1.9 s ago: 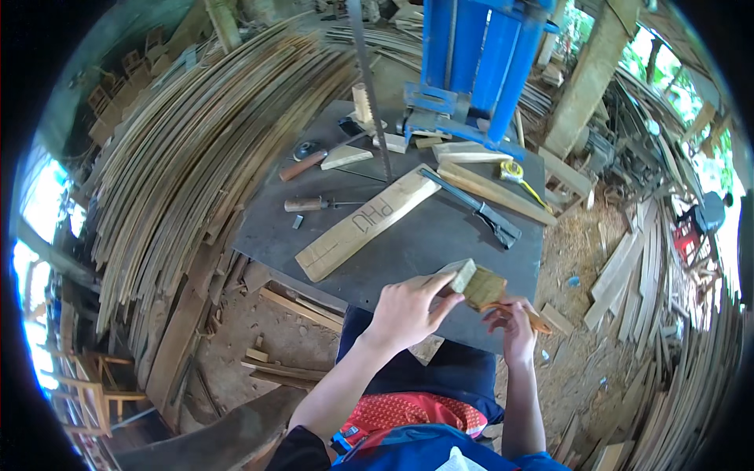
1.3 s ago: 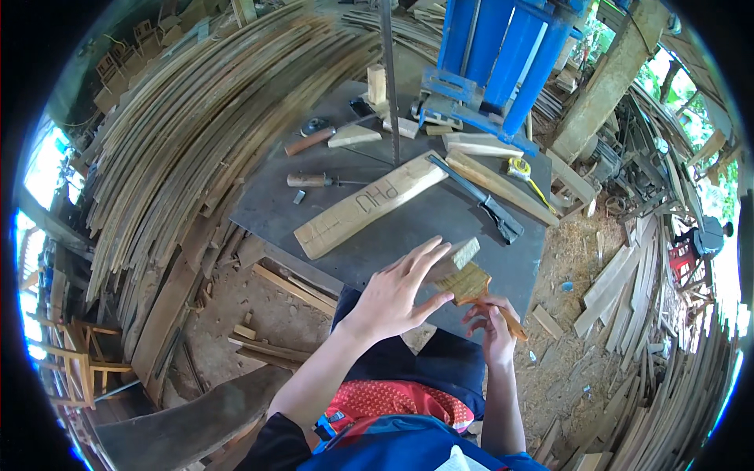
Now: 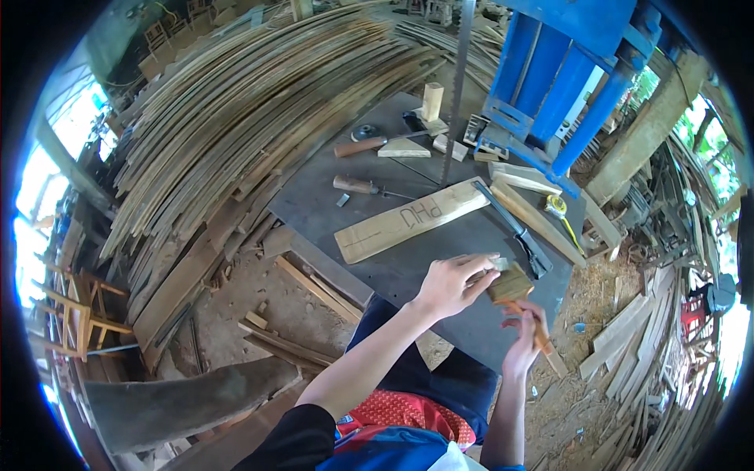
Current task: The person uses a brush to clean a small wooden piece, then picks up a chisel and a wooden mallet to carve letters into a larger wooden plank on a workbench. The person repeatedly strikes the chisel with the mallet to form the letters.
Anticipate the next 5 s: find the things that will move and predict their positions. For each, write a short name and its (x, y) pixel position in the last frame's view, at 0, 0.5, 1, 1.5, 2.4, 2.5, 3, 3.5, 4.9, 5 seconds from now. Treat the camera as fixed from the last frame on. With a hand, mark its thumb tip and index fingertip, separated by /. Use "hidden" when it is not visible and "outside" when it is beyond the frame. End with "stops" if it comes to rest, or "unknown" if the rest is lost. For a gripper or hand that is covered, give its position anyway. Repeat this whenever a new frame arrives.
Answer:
small pentagonal wooden piece: (495, 266) (487, 263) (474, 271) (485, 277) (472, 268) (472, 271) (481, 286) (480, 302) (475, 260) (470, 263)
paintbrush with orange handle: (522, 306) (479, 317) (498, 291) (473, 314) (475, 312) (536, 306) (564, 289) (558, 305) (530, 300) (481, 314)
left hand: (492, 274)/(488, 270) (490, 260)/(482, 256) (480, 250)/(481, 250) (473, 263)/(481, 257) (479, 243)/(478, 229) (477, 255)/(475, 235) (482, 296)/(475, 274) (480, 313)/(474, 292) (480, 264)/(466, 247) (477, 265)/(464, 247)
right hand: (512, 312)/(508, 306) (481, 327)/(474, 321) (485, 317)/(486, 309) (469, 338)/(468, 322) (478, 323)/(479, 313) (515, 317)/(518, 309) (568, 292)/(559, 288) (554, 315)/(551, 313) (502, 313)/(505, 307) (475, 326)/(473, 319)

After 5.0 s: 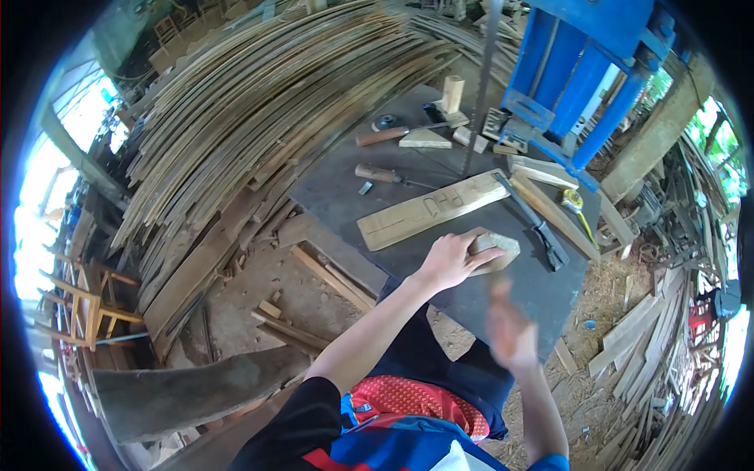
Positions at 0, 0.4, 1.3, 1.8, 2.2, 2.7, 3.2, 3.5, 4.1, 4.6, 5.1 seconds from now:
small pentagonal wooden piece: (492, 252) (476, 256) (445, 290) (436, 288) (441, 284) (445, 283) (436, 296) (423, 281) (431, 293) (441, 299) (445, 303)
paintbrush with orange handle: (502, 304) (508, 305) (490, 302) (488, 298) (482, 315) (485, 304) (521, 306) (490, 307) (476, 336) (525, 318) (455, 338)
left hand: (500, 254)/(486, 237) (471, 251)/(465, 251) (460, 279)/(460, 248) (448, 275)/(467, 254) (463, 268)/(481, 252) (452, 255)/(472, 244) (429, 256)/(423, 246) (394, 248)/(398, 247) (391, 269)/(403, 271) (426, 305)/(406, 279) (423, 311)/(410, 306)
right hand: (495, 315)/(494, 308) (503, 314)/(498, 309) (494, 310)/(480, 305) (492, 310)/(479, 302) (483, 326)/(474, 315) (480, 311)/(472, 312) (531, 307)/(518, 305) (495, 308)/(487, 305) (483, 335)/(476, 337) (525, 318)/(516, 315) (459, 348)/(455, 342)

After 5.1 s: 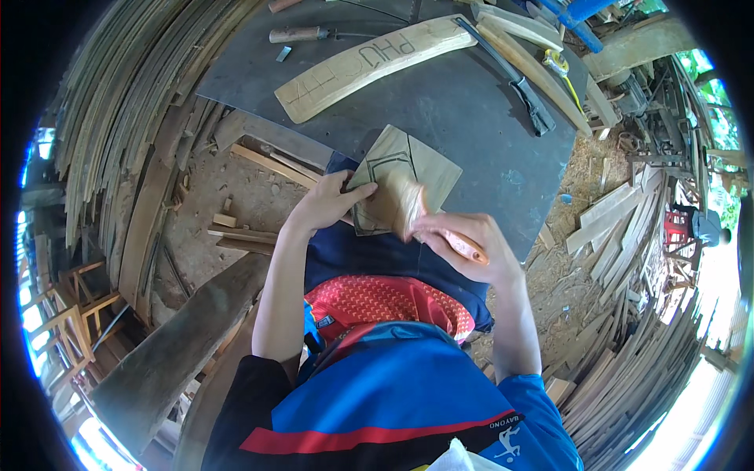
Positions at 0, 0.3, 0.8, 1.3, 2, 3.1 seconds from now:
small pentagonal wooden piece: (404, 174) (410, 183) (415, 184) (430, 170) (425, 147) (419, 140)
paintbrush with orange handle: (422, 220) (423, 227) (473, 183) (481, 170) (453, 141) (489, 172)
left hand: (377, 188)/(362, 182) (379, 180)/(372, 190) (386, 167)/(389, 182) (407, 152)/(421, 181) (398, 132)/(403, 151) (397, 112)/(386, 125)
right hand: (429, 234)/(423, 225) (424, 242)/(422, 235) (467, 193)/(469, 179) (475, 173)/(471, 162) (443, 143)/(443, 141) (480, 173)/(470, 154)

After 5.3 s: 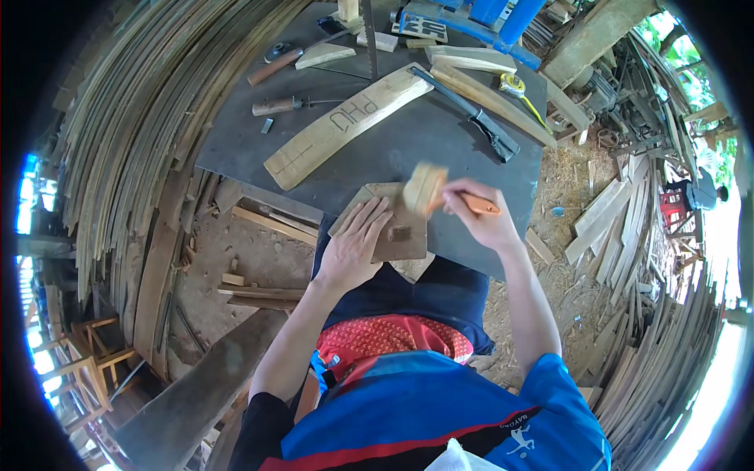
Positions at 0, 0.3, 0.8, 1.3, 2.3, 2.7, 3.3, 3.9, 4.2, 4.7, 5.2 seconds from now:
small pentagonal wooden piece: (386, 223) (390, 222) (403, 201) (375, 162) (434, 225) (435, 228) (432, 217) stops
paintbrush with orange handle: (448, 197) (469, 203) (507, 175) (405, 227) (402, 91) (401, 91) (337, 153) (335, 132) (424, 99) (416, 82) (453, 102)
left hand: (380, 256)/(391, 212) (381, 256)/(392, 209) (397, 225)/(397, 192) (361, 167)/(349, 161) (436, 268)/(443, 241) (442, 268)/(450, 243) (408, 238)/(403, 232) (260, 169)/(260, 156) (282, 113)/(277, 121) (286, 117)/(281, 128) (306, 121)/(292, 128)
right hand: (443, 208)/(440, 204) (464, 214)/(460, 207) (521, 188)/(505, 176) (412, 236)/(401, 225) (407, 78)/(401, 93) (414, 82)/(408, 88) (354, 130)/(350, 141) (343, 122)/(338, 127) (437, 90)/(430, 98) (414, 74)/(420, 79) (456, 117)/(454, 106)

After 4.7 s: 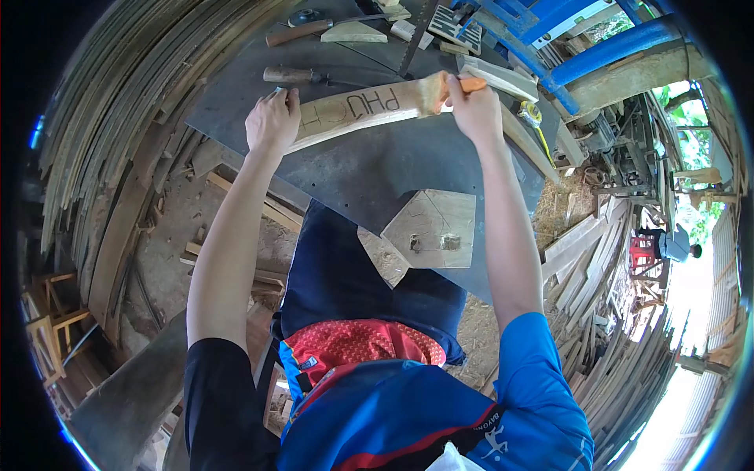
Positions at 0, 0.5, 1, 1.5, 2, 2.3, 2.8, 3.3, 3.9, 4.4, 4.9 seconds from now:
paintbrush with orange handle: (448, 89) (491, 124) (502, 215) (497, 210) stops
wooden plank lettered PHU: (360, 110) (364, 110) (369, 115) (378, 158) (400, 161) (388, 166) stops
long wooden stick mallet: (525, 141) (525, 141) (525, 141) (525, 141) (525, 141) (498, 118) (515, 125) (531, 228) (477, 217) (469, 222) (471, 214)
left hand: (296, 90)/(286, 101) (318, 99)/(299, 103) (315, 155)/(289, 111) (304, 201)/(284, 153) (336, 190)/(326, 145) (316, 105)/(313, 95) (310, 72)/(295, 69) (307, 74)/(299, 68) (375, 25)/(373, 24) (384, 24)/(388, 22) (342, 72)/(339, 65)
right hand: (445, 80)/(448, 85) (480, 136)/(482, 125) (487, 231)/(488, 213) (496, 224)/(496, 205) (531, 176)/(545, 161) (506, 139)/(518, 118) (526, 152)/(538, 135) (529, 257)/(548, 239) (472, 258)/(490, 247) (472, 263)/(489, 247) (470, 249)/(487, 235)

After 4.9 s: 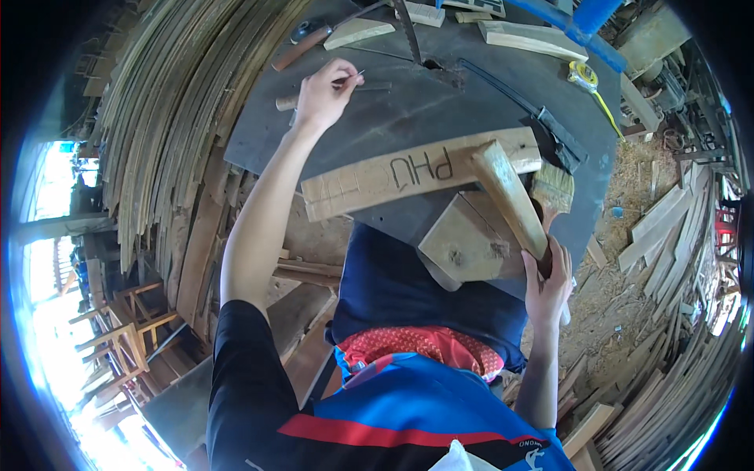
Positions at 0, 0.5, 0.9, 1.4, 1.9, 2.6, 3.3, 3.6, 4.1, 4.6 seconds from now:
long wooden stick mallet: (520, 217) (519, 206) (518, 204) (522, 206) (520, 206) (503, 186) (510, 182) (504, 188) (502, 188) (521, 212)
small metal nail: (359, 73) (410, 129) (423, 137) (427, 129) (444, 131) (448, 133) (453, 135) hidden hidden hidden
left hand: (358, 77)/(354, 70) (407, 137)/(407, 127) (422, 142)/(420, 132) (427, 135)/(425, 126) (441, 136)/(440, 126) (441, 141)/(436, 132) (446, 141)/(445, 132) (444, 140)/(441, 131) (449, 143)/(444, 135) (449, 145)/(450, 139)
right hand: (528, 252)/(547, 235) (529, 245)/(550, 229) (527, 244)/(549, 229) (528, 245)/(550, 229) (527, 247)/(548, 231) (519, 232)/(545, 210) (522, 233)/(548, 209) (520, 236)/(543, 213) (517, 238)/(540, 218) (521, 245)/(527, 235)

